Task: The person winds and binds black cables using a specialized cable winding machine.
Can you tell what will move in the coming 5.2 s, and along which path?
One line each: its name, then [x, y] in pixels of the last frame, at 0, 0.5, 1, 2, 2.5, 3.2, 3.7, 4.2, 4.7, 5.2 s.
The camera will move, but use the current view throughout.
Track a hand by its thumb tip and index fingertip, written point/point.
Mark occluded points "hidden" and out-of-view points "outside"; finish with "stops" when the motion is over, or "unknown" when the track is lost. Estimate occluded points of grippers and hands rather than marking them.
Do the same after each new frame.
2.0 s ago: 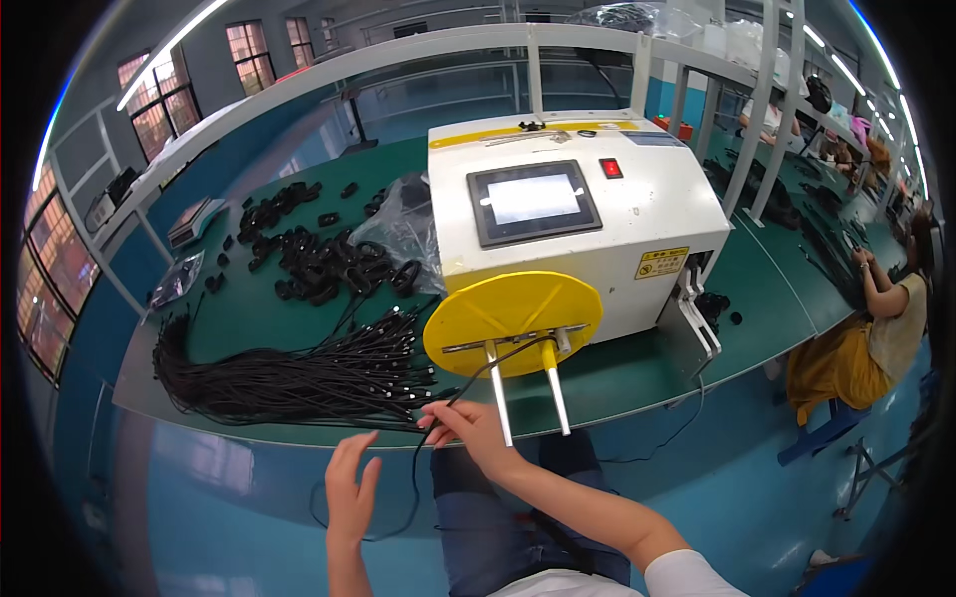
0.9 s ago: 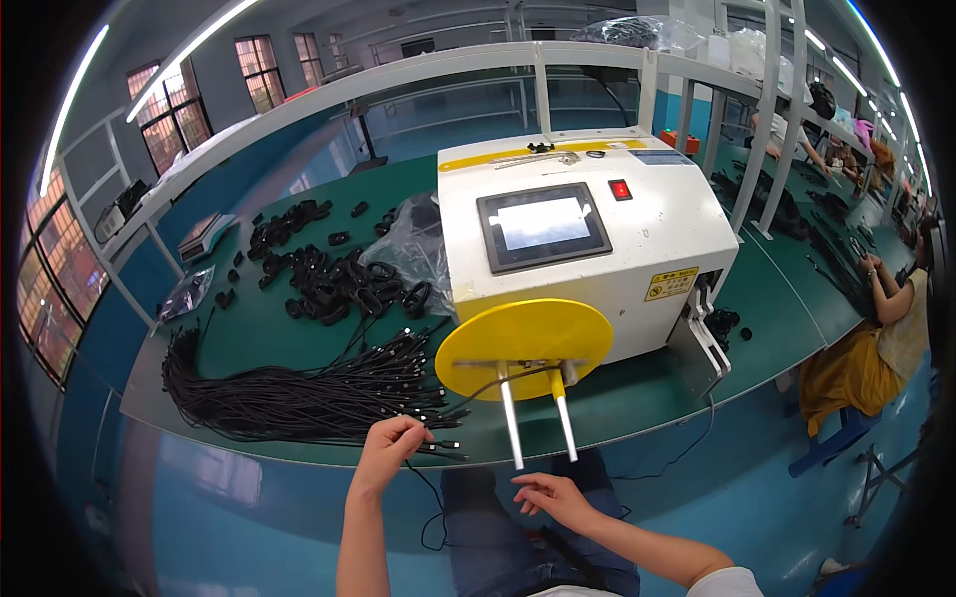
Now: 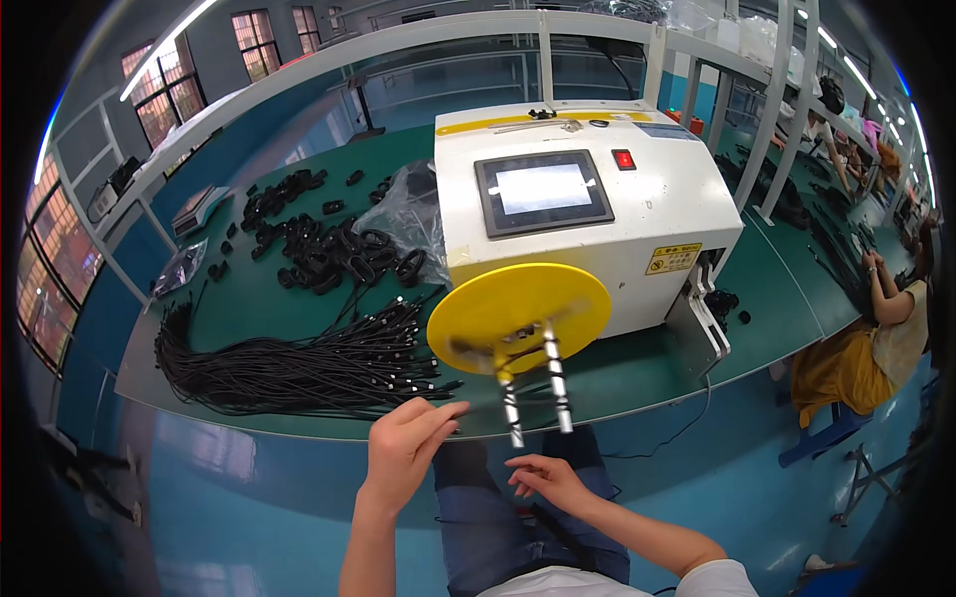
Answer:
black cable: [515, 396] [533, 398] [533, 401] [554, 382] [555, 385] [556, 402] [554, 402] [564, 448] [534, 473] [540, 498]
left hand: [458, 427]/[467, 411] [501, 423]/[510, 400] [494, 425]/[493, 415] [532, 391]/[533, 340] [535, 399]/[540, 349] [539, 412]/[541, 363] [542, 412]/[548, 368] [541, 463]/[551, 428] [550, 473]/[556, 455] [551, 504]/[564, 488]
right hand: [518, 474]/[506, 464] [518, 475]/[507, 463] [570, 418]/[566, 394] [567, 352]/[570, 336] [557, 360]/[558, 343] [553, 387]/[555, 368] [556, 401]/[564, 379] [569, 449]/[571, 427] [553, 472]/[548, 462] [557, 484]/[540, 450]

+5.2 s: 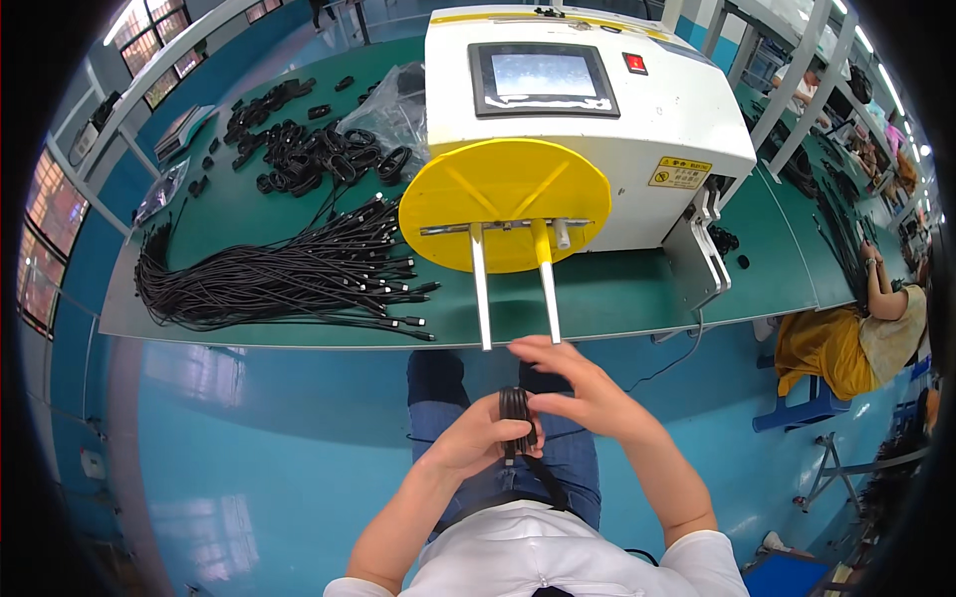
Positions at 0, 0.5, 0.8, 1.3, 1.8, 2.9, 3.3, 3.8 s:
black cable: [514, 418] [511, 506] [516, 512] [503, 442] [528, 420] [513, 408] [513, 428] [508, 427]
left hand: [526, 426]/[540, 410] [521, 514]/[527, 496] [518, 526]/[528, 504] [519, 454]/[536, 437] [521, 449]/[532, 428] [547, 429]/[513, 368] [533, 441]/[541, 424] [528, 432]/[537, 426]
right hand: [534, 404]/[518, 362] [514, 493]/[484, 477] [513, 495]/[496, 479] [508, 435]/[486, 410] [519, 402]/[499, 390] [528, 400]/[501, 370] [524, 417]/[484, 397] [535, 408]/[510, 384]

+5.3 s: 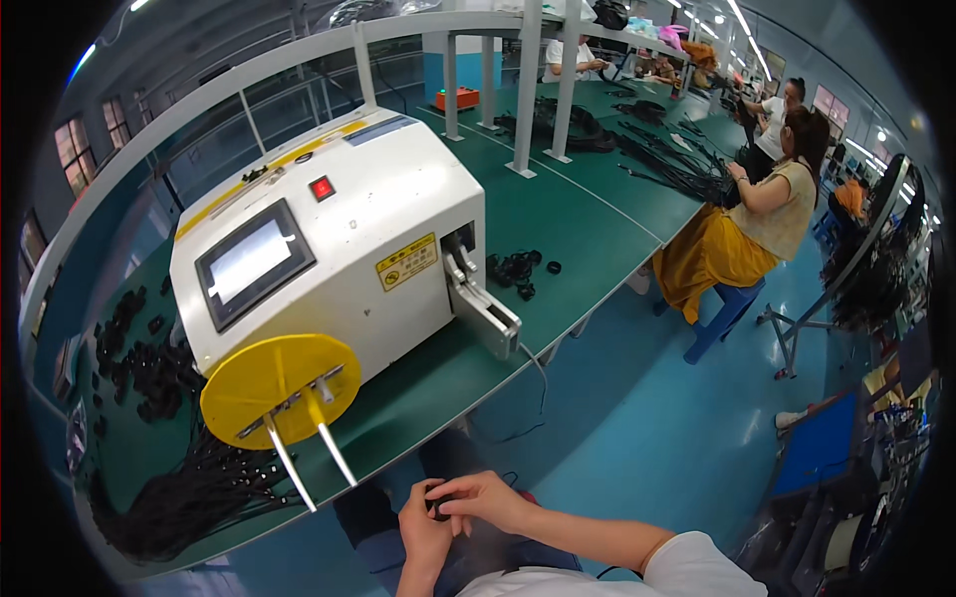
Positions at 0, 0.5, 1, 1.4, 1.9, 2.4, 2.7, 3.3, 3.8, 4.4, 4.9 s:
black cable: [439, 503] [457, 468] [451, 482] [462, 499] [460, 497] [454, 491] [458, 489] [429, 491] [423, 490] stops
small black band: hidden hidden hidden [531, 266] [537, 258] [550, 314] [468, 460] hidden hidden hidden hidden
left hand: [456, 503]/[444, 490] [465, 476]/[453, 463] [474, 480]/[453, 473] [478, 492]/[463, 485] [479, 498]/[464, 488] [480, 497]/[467, 484] [479, 490]/[466, 481] [452, 490]/[438, 485] [444, 490]/[432, 484] [441, 488]/[429, 481] [436, 493]/[423, 488]
right hand: [441, 505]/[427, 496] [464, 471]/[451, 455] [565, 327]/[559, 322] [530, 274]/[532, 268] [537, 263]/[538, 261] [547, 317]/[550, 315] [464, 464]/[470, 466] [441, 477]/[446, 485] [438, 477]/[445, 482] [437, 479]/[448, 482] [447, 493]/[452, 498]

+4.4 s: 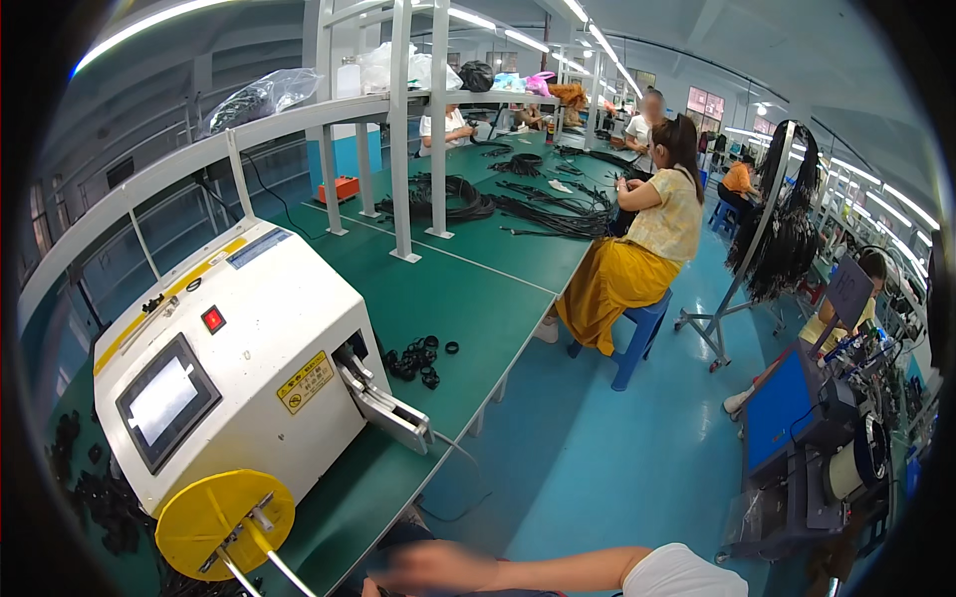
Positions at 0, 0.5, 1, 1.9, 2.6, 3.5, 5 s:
black cable: [391, 592] [392, 595] [373, 571] [356, 590] [381, 592] outside outside
small black band: hidden hidden hidden hidden [431, 382] [416, 540] hidden
left hand: [406, 583]/[393, 579] [405, 587]/[390, 587] [404, 563]/[386, 559] [385, 572]/[369, 573] [403, 586]/[388, 584] [414, 587]/[397, 586] [383, 587]/[365, 588]
right hand: [400, 575]/[411, 575] [414, 586]/[421, 588] [417, 551]/[415, 549] [447, 476]/[447, 476] [430, 381]/[435, 374] [419, 522]/[421, 521] [456, 404]/[446, 394]

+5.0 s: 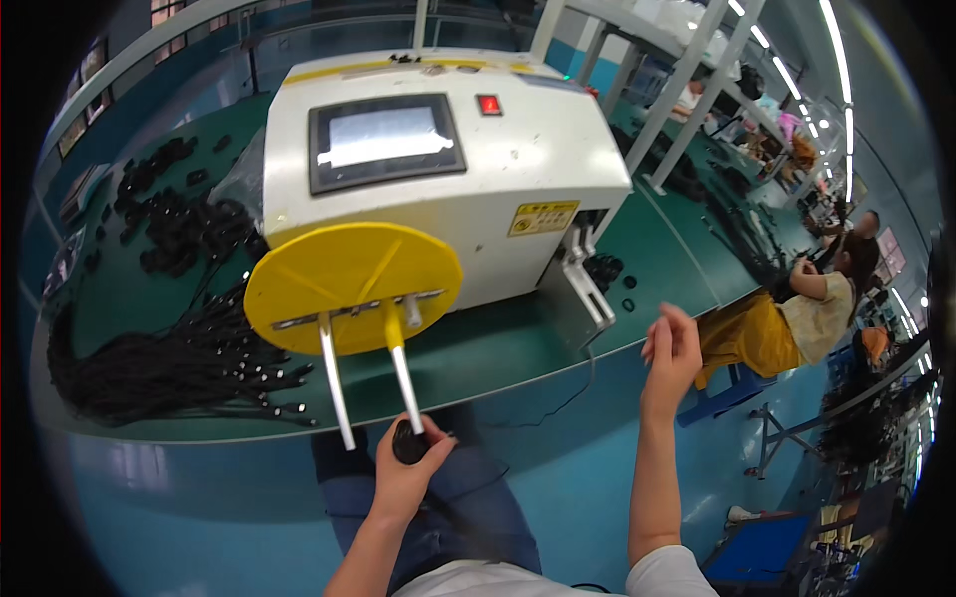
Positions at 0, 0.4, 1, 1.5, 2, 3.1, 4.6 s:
black cable: [409, 442] [399, 455] [420, 451] [423, 465] [452, 545] [452, 548] [423, 507]
left hand: [451, 444]/[432, 435] [440, 465]/[428, 452] [416, 464]/[416, 434] [437, 476]/[425, 455] [473, 562]/[467, 545] [437, 553]/[440, 548] [423, 523]/[408, 481]
right hand: [647, 326]/[643, 312] [454, 438]/[448, 448] [421, 476]/[412, 471] [446, 478]/[435, 468] [465, 535]/[441, 524] [463, 531]/[442, 522] [444, 493]/[428, 488]

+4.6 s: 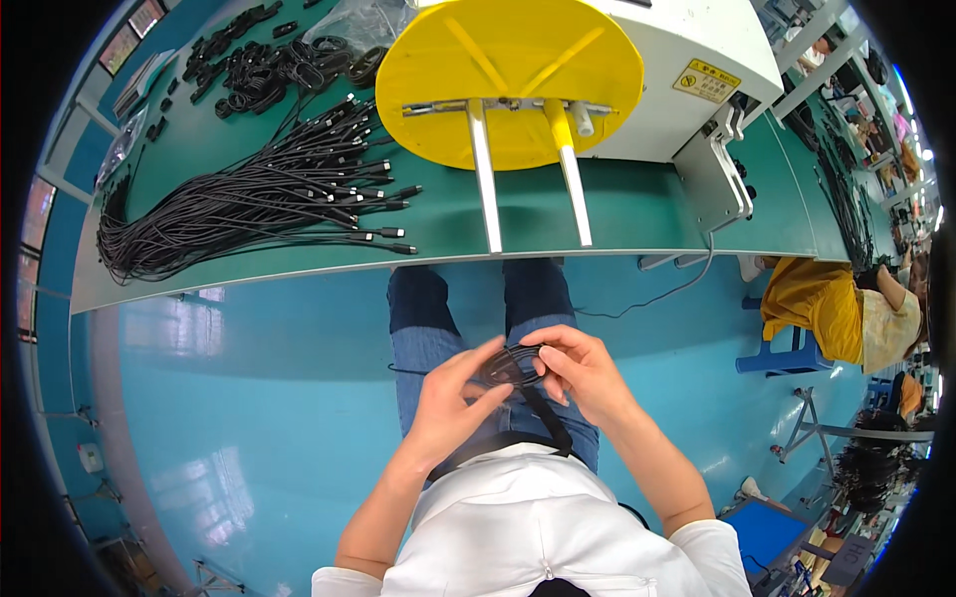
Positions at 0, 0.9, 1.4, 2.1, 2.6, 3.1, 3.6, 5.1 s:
black cable: [512, 367] [504, 356] [508, 340] [504, 330] [497, 334] [510, 310] [515, 319] [494, 334]
left hand: [507, 387]/[503, 334] [487, 351]/[488, 320] [510, 347]/[500, 306] [502, 341]/[502, 300] [501, 337]/[499, 293] [504, 326]/[497, 280] [479, 312]/[487, 287] [468, 313]/[475, 275]
right hand: [541, 354]/[523, 345] [516, 374]/[526, 361] [519, 366]/[531, 358] [503, 360]/[520, 349] [495, 366]/[508, 356] [513, 339]/[519, 328] [530, 329]/[518, 288] [504, 335]/[497, 358]

